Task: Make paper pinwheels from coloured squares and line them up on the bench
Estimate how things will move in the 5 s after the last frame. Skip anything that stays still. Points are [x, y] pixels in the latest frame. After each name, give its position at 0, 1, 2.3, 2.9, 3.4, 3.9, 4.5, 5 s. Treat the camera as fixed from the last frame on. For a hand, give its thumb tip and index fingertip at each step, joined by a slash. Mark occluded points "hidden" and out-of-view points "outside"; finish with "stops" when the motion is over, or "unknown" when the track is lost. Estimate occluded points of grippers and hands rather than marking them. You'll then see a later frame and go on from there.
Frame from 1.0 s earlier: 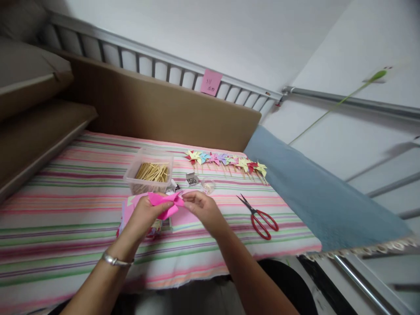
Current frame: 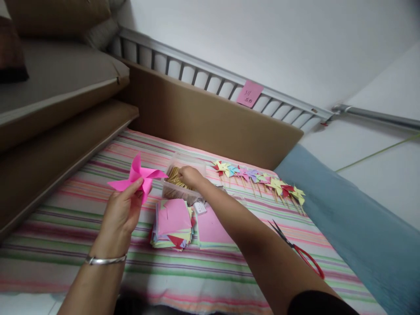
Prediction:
bright pink paper pinwheel: [140, 179] [226, 230] [223, 231] [222, 231] [222, 230] [224, 230] [236, 241] [235, 240]
left hand: [143, 179]/[137, 181] [217, 223]/[216, 222] [210, 220]/[213, 220] [208, 220]/[212, 221] [207, 220]/[212, 220] [208, 220]/[210, 222] [220, 230]/[219, 232] [217, 228]/[217, 230]
right hand: [181, 177]/[179, 180] [233, 218]/[231, 222] [229, 224]/[225, 226] [228, 224]/[224, 224] [228, 223]/[224, 224] [228, 225]/[227, 228] [231, 227]/[224, 227] [231, 228]/[223, 226]

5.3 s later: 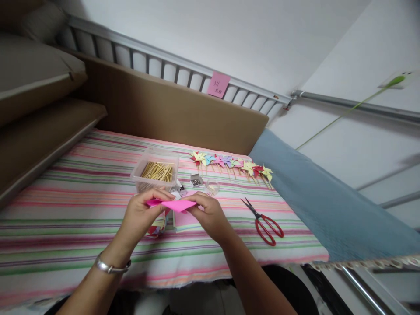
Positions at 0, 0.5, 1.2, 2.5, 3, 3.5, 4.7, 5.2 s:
bright pink paper pinwheel: [175, 205] [171, 196] [182, 186] hidden hidden [241, 165] stops
wooden stick: hidden [188, 213] [192, 203] hidden hidden [245, 171] hidden hidden
light pink slit paper square: [154, 216] [154, 216] [154, 216] [154, 216] [154, 216] [154, 216] [149, 208] [149, 208]
left hand: [172, 201]/[169, 202] [176, 195]/[170, 186] [184, 200]/[184, 204] unknown
right hand: [186, 205]/[180, 203] [193, 217]/[193, 219] [195, 209]/[197, 214] unknown

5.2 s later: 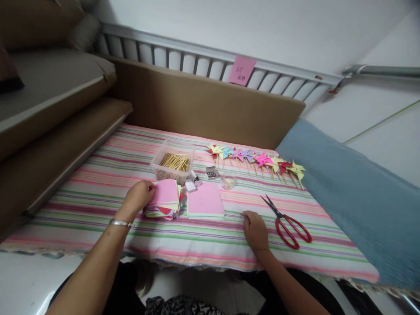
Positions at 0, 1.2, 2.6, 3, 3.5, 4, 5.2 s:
light pink slit paper square: [165, 192] [206, 206] [205, 214] [199, 216] [203, 214] [204, 214] [203, 210]
left hand: [154, 189]/[156, 191] [198, 197]/[194, 195] [206, 204]/[207, 206] [200, 198]/[199, 197] [200, 197]/[199, 200] [203, 202]/[203, 207] [199, 197]/[198, 202]
right hand: [247, 218]/[242, 215] [211, 203]/[212, 202] [207, 209]/[207, 201] [201, 209]/[200, 202] [206, 207]/[205, 204] stops

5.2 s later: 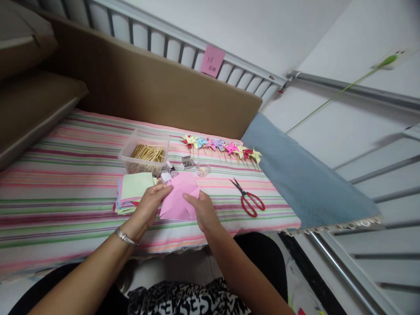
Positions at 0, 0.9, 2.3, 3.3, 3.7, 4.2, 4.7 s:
light pink slit paper square: [179, 198] [166, 183] [190, 210] [200, 213] [205, 215] [210, 219] [212, 220]
red-handled scissors: [247, 197] [247, 195] outside outside outside outside outside
left hand: [175, 186]/[174, 191] [168, 183]/[167, 178] [200, 215]/[185, 204] [210, 219]/[194, 209] [215, 224]/[201, 208] [219, 225]/[207, 207] [221, 225]/[210, 211]
right hand: [183, 194]/[183, 190] [239, 199]/[238, 195] outside/[243, 273] outside/[233, 296] [254, 311]/[235, 292] [253, 307]/[229, 282] [258, 313]/[234, 288]

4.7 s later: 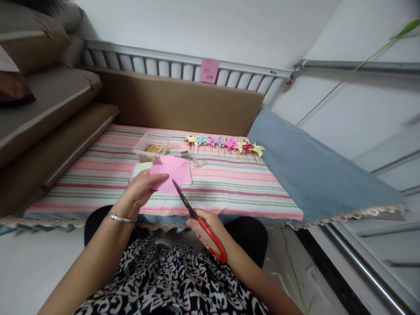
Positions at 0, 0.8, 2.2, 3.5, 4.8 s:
light pink slit paper square: [169, 174] [170, 174] [187, 187] [174, 184] [167, 181]
red-handled scissors: [198, 220] [198, 222] [213, 193] [204, 228] hidden
left hand: [171, 175]/[171, 172] [172, 176]/[171, 172] [190, 193]/[190, 188] [176, 187]/[175, 181] [170, 183]/[168, 180]
right hand: [185, 219]/[182, 216] [190, 226]/[184, 217] [202, 194]/[207, 184] [191, 230]/[191, 228] unknown

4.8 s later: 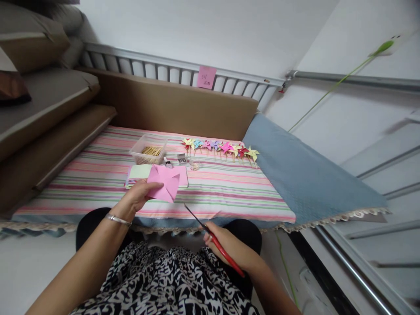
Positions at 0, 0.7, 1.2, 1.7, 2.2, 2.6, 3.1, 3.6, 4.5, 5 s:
light pink slit paper square: [163, 183] [181, 207] [180, 190] [173, 189] [172, 188] [172, 187] [173, 188] [173, 189] [172, 188] [168, 186]
red-handled scissors: hidden [203, 197] [202, 198] [207, 214] [206, 235] [206, 234] [204, 232] [204, 232] [203, 232] [203, 236]
left hand: [166, 185]/[164, 182] [182, 200]/[185, 197] [184, 196]/[186, 190] [178, 192]/[177, 185] [176, 190]/[174, 186] [178, 191]/[176, 187] [177, 191]/[176, 187] [177, 191]/[176, 187] [177, 191]/[176, 186] [172, 188]/[170, 183]

